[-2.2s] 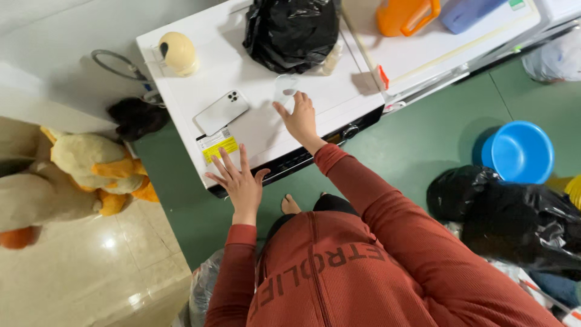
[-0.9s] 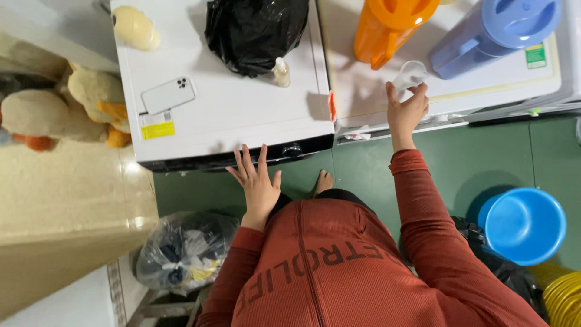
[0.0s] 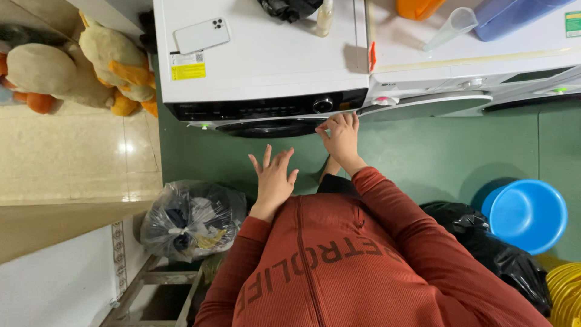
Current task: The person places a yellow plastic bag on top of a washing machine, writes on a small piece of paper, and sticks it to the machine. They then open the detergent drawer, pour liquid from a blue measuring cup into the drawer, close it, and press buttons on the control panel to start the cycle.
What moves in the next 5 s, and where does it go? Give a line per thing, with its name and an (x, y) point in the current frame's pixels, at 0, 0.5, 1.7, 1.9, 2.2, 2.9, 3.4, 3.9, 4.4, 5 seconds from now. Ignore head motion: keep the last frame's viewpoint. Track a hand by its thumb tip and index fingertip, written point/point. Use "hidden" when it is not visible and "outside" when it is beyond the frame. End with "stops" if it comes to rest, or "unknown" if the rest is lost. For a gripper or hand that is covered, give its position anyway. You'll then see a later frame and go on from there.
left hand: (296, 170)/(291, 149) (268, 192)/(256, 170) (276, 176)/(265, 151) (277, 174)/(266, 149) (281, 174)/(272, 147) (278, 189)/(269, 164) (282, 178)/(271, 154) (299, 169)/(284, 148) (288, 159)/(273, 142) (286, 159)/(271, 141)
right hand: (319, 130)/(322, 128) (294, 151)/(301, 148) (350, 126)/(349, 101) (354, 124)/(349, 102) (351, 125)/(349, 101) (319, 176)/(322, 151) (319, 159)/(321, 138) (321, 153)/(320, 132) (319, 150)/(318, 127) (313, 154)/(311, 128)

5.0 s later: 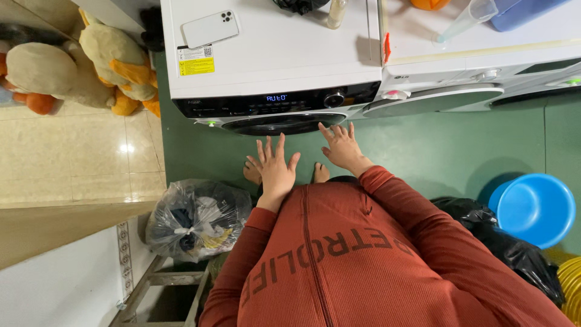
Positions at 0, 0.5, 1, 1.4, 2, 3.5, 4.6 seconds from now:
left hand: (298, 154)/(281, 136) (300, 157)/(284, 138) (299, 158)/(282, 140) (291, 157)/(272, 140) (284, 154)/(265, 137) (286, 158)/(267, 142) (288, 155)/(270, 138)
right hand: (323, 150)/(322, 123) (324, 156)/(322, 128) (316, 157)/(314, 129) (303, 151)/(294, 122) (291, 155)/(282, 127) (300, 162)/(291, 133) (292, 159)/(288, 127)

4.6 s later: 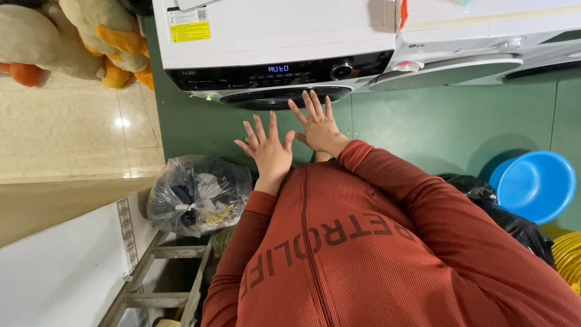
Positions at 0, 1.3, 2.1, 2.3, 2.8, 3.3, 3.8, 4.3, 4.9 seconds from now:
right hand: (295, 136)/(290, 101) (286, 110)/(272, 77) (285, 111)/(272, 80) (283, 107)/(272, 76) (284, 108)/(273, 76) (284, 110)/(272, 76) (288, 111)/(272, 75) (286, 113)/(272, 76) (291, 125)/(279, 87)

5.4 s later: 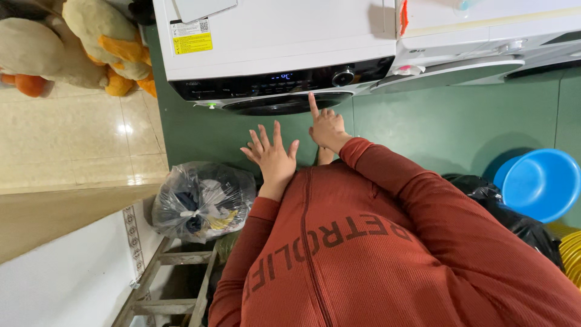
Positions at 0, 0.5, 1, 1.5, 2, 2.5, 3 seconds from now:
left hand: (295, 141)/(275, 123) (297, 143)/(277, 124) (295, 142)/(274, 124) (299, 142)/(279, 123) (300, 150)/(278, 134) (285, 149)/(266, 130) (266, 158)/(242, 136)
right hand: (310, 132)/(314, 94) (317, 125)/(316, 88) (313, 115)/(312, 82) (308, 129)/(308, 93) (312, 142)/(308, 108) (307, 142)/(307, 108) (298, 159)/(312, 129)

